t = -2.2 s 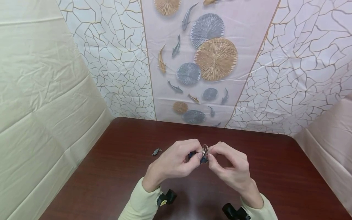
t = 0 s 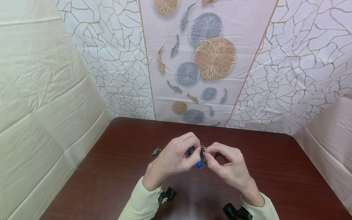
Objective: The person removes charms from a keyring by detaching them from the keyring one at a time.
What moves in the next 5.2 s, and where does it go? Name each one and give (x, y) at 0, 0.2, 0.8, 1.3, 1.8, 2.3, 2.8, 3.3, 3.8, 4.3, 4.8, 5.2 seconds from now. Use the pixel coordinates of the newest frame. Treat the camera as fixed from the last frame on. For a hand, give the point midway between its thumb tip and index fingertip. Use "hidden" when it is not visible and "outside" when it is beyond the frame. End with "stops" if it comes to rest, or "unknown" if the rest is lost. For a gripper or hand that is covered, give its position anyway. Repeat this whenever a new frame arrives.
metal keyring with key: (203, 151) (203, 151) (207, 146) (207, 145) (207, 146) (207, 146) (207, 146) (208, 146) (210, 146) stops
blue-gray animal charm: (191, 151) (190, 151) (187, 149) (182, 148) (186, 150) (187, 156) (185, 158) (185, 158) (185, 158) (185, 158) hidden hidden
bright blue and gold charm: (200, 164) (200, 161) (204, 158) (203, 156) (204, 156) (203, 156) (204, 157) (205, 156) (206, 155) stops
left hand: (201, 150) (200, 151) (192, 142) (187, 141) (190, 146) (190, 151) (188, 153) (187, 151) (190, 142) (190, 140) (199, 146) (207, 151)
right hand: (209, 155) (211, 155) (212, 150) (212, 149) (211, 149) (210, 149) (212, 150) (212, 149) (214, 147) (215, 146) stops

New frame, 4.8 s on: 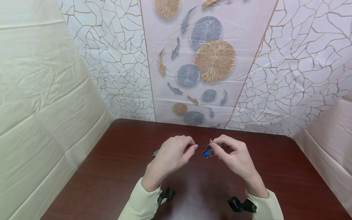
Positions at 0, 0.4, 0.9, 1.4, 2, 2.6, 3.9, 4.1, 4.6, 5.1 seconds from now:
left hand: (199, 146) (207, 152) (211, 153) (212, 153) (207, 151) (207, 148) (205, 153) (205, 155) (206, 156) (207, 153)
right hand: (215, 145) (215, 145) (216, 146) (216, 148) (216, 148) (217, 149) (213, 155) (212, 154) (214, 154) (218, 152)

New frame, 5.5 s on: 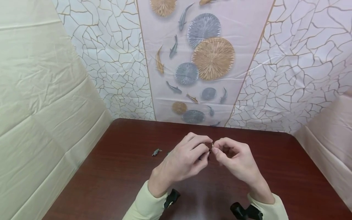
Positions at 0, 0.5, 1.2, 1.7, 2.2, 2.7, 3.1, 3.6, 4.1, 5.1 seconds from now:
right hand: (218, 150) (216, 151) (215, 153) (214, 152) (210, 154) (212, 154) (213, 154) (214, 155) (214, 155) (211, 156)

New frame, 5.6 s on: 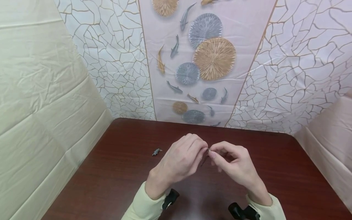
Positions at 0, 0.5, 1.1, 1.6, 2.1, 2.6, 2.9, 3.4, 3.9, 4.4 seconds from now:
metal keyring with key: (208, 152) (208, 152) (207, 152) (207, 150) (207, 153) (217, 156) (222, 158) (233, 160) (242, 167) (247, 169)
bright blue and gold charm: hidden hidden hidden hidden hidden (180, 151) (173, 154) (164, 161) (162, 169) (162, 172)
left hand: (208, 148) (208, 146) (207, 146) (207, 145) (198, 143) (185, 143) (179, 146) (171, 154) (168, 162) (168, 165)
right hand: (214, 155) (213, 156) (213, 158) (213, 157) (216, 155) (223, 155) (228, 155) (236, 157) (245, 162) (251, 164)

